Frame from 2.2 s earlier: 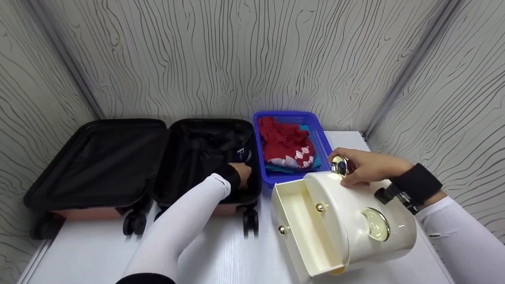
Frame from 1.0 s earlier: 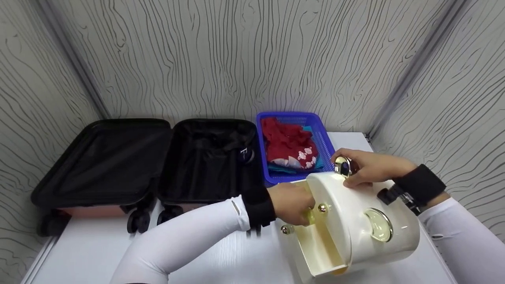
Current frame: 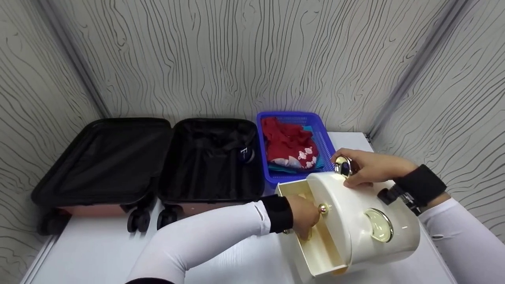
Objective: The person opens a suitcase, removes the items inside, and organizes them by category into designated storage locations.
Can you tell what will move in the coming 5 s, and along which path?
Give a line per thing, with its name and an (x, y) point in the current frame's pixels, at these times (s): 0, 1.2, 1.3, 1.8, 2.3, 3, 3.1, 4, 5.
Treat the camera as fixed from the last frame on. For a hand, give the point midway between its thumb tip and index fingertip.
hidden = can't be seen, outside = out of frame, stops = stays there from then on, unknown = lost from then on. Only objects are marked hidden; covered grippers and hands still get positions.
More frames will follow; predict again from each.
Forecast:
left hand: (308, 237) (284, 239) (286, 240) (302, 235) (317, 234) (312, 243) (312, 243) (289, 246) (266, 182)

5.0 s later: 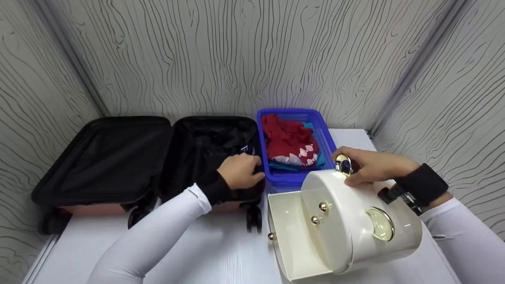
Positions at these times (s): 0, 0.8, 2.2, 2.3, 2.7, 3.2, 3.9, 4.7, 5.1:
round dark blue compact: (247, 151) (251, 147) (288, 194) (292, 209) (294, 237) (295, 242) (299, 236) stops
left hand: (267, 180) (257, 155) (297, 204) (299, 219) (298, 244) (298, 245) (282, 238) (282, 245) (294, 244)

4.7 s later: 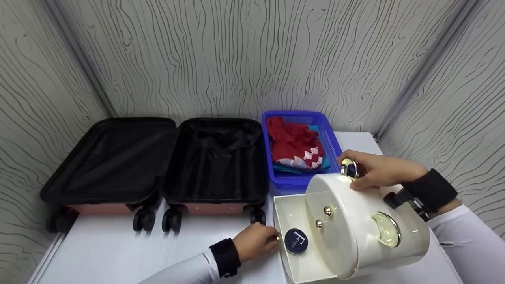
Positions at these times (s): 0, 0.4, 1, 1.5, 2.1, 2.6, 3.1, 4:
cream cosmetic organizer with drawers: (366, 225) (366, 225) (366, 224) (367, 225) (368, 227) (369, 230) (372, 232) (387, 228)
left hand: (286, 249) (297, 248) (309, 245) (316, 243) (320, 247) (301, 224) (262, 207) (259, 209)
right hand: (349, 184) (349, 184) (348, 184) (349, 184) (351, 186) (350, 187) (355, 190) (373, 193)

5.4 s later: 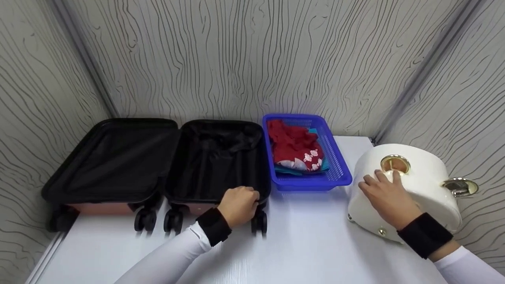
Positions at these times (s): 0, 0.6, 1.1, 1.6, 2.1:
cream cosmetic organizer with drawers: (404, 192) (401, 179) (398, 174) (386, 155) (382, 150)
right hand: (374, 196) (391, 164) (395, 156) (385, 141) (382, 136)

